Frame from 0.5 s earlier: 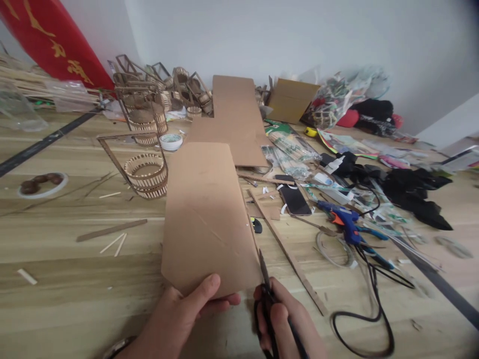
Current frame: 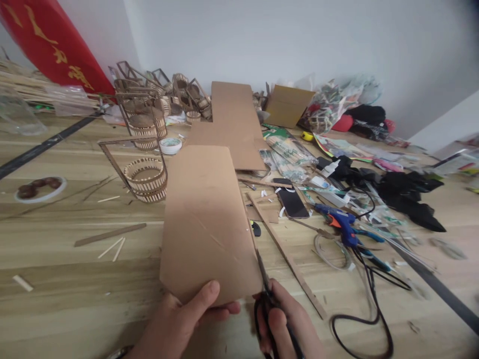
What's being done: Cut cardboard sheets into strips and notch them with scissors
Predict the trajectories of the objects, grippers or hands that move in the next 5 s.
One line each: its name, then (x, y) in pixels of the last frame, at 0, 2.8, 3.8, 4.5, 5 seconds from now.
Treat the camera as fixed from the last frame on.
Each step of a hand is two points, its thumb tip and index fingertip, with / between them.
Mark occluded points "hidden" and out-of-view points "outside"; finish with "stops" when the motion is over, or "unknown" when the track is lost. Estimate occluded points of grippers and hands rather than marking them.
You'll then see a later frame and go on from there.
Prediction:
brown cardboard sheet with clipped corners: (207, 221) (214, 243) (211, 242) (214, 247) (218, 251)
black-handled scissors: (269, 299) (282, 294) (285, 291) stops
left hand: (225, 278)/(226, 291) (200, 260)/(195, 258) (198, 261)/(192, 262) (206, 267)/(195, 268) (208, 270)/(197, 268)
right hand: (272, 303)/(249, 305) (277, 299)/(255, 282) (276, 301)/(265, 297) (268, 289)/(265, 304) (271, 286)/(265, 298)

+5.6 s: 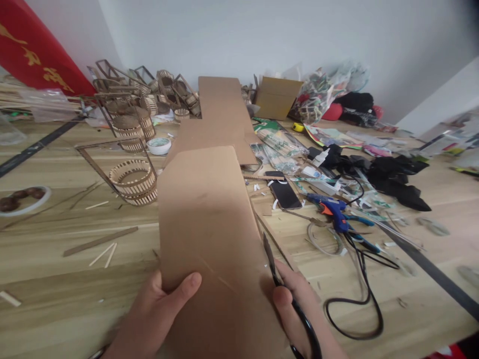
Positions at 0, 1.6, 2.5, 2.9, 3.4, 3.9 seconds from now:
brown cardboard sheet with clipped corners: (212, 249) (220, 255) (223, 258) (223, 257) (225, 258) (226, 261)
left hand: (204, 271)/(194, 269) (211, 279)/(202, 271) (209, 276)/(205, 271) (211, 276)/(208, 273) (214, 282)/(210, 276) (214, 280)/(213, 275)

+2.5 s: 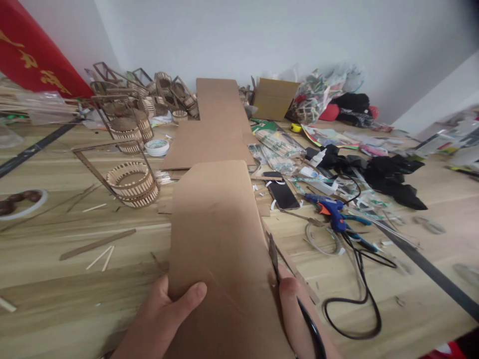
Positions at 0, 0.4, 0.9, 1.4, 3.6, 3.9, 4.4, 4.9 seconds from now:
brown cardboard sheet with clipped corners: (221, 259) (221, 259) (222, 259) (224, 262) (230, 265) stops
black-handled scissors: (279, 279) (280, 278) (282, 276) (283, 279) (290, 271) (288, 266) (287, 256) (287, 252)
left hand: (207, 278)/(203, 273) (208, 278)/(206, 275) (211, 283)/(208, 277) (212, 282)/(211, 277) (215, 290)/(216, 285) (216, 291)/(215, 284) (216, 292)/(216, 284) (216, 295)/(216, 288)

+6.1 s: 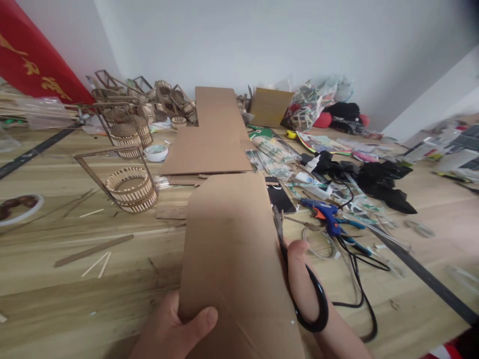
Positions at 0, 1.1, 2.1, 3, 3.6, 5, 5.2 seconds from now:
brown cardboard sheet with clipped corners: (232, 271) (232, 272) (232, 271) (232, 270) (232, 270) (217, 260) (203, 263)
black-handled scissors: (284, 251) (277, 239) (274, 224) (272, 216) (270, 210) (273, 186) (278, 197)
left hand: (219, 302)/(218, 296) (219, 301)/(219, 294) (218, 299)/(218, 294) (220, 298)/(219, 295) (219, 300)/(217, 292) (205, 277)/(204, 270) (182, 252)/(174, 237)
right hand: (294, 236)/(249, 236) (276, 218)/(249, 230) (272, 207)/(242, 220) (270, 207)/(243, 221) (266, 198)/(242, 215) (270, 166)/(258, 180) (272, 183)/(261, 192)

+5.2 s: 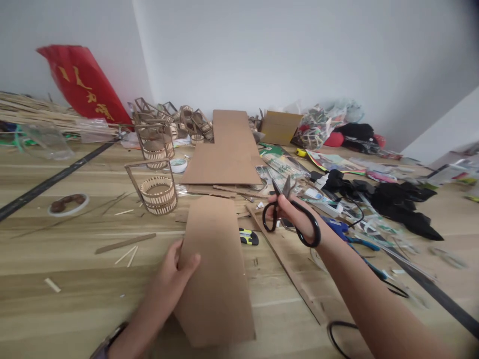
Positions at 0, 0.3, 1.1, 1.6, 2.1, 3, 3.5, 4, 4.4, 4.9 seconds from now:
brown cardboard sheet with clipped corners: (215, 264) (208, 252) (208, 252) (208, 252) (216, 258) (230, 255) (233, 174) (229, 175) stops
black-handled scissors: (284, 207) (276, 260) (225, 274) (251, 217) (260, 210) (273, 199) (276, 169) (223, 290) stops
long narrow cardboard strip: (280, 258) (280, 258) (280, 258) (280, 258) (280, 258) (280, 258) (280, 258) (280, 258) (288, 246) (238, 222)
left hand: (198, 250)/(190, 239) (225, 279)/(218, 249) (213, 266)/(209, 283) (197, 261)/(196, 250) (194, 267)/(194, 243) (179, 232)/(189, 237) unknown
right hand: (279, 195)/(270, 203) (268, 230)/(252, 247) (310, 254)/(310, 234) (254, 213)/(246, 224) unknown

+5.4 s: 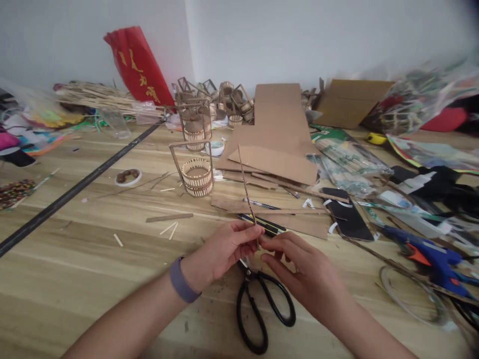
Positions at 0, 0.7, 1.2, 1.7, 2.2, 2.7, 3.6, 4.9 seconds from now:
black-handled scissors: (257, 289) (257, 289) (250, 298) (313, 294) (290, 296) (288, 297) (290, 316) (290, 316)
long narrow cardboard strip: (249, 199) (252, 214) (250, 207) (143, 225) (145, 251) (146, 263) (265, 244) (250, 204)
left hand: (267, 229)/(263, 233) (270, 236)/(261, 248) (275, 239)/(263, 248) (275, 249)/(267, 244) (269, 254)/(267, 247) (271, 257)/(268, 252) (305, 296)/(290, 300) (280, 259)/(269, 256)
right hand: (266, 252)/(258, 252) (263, 254)/(257, 260) (266, 312)/(253, 285) (365, 310)/(287, 288) (325, 302)/(263, 288) (304, 300)/(261, 291) (290, 290)/(282, 291) (273, 277)/(262, 286)

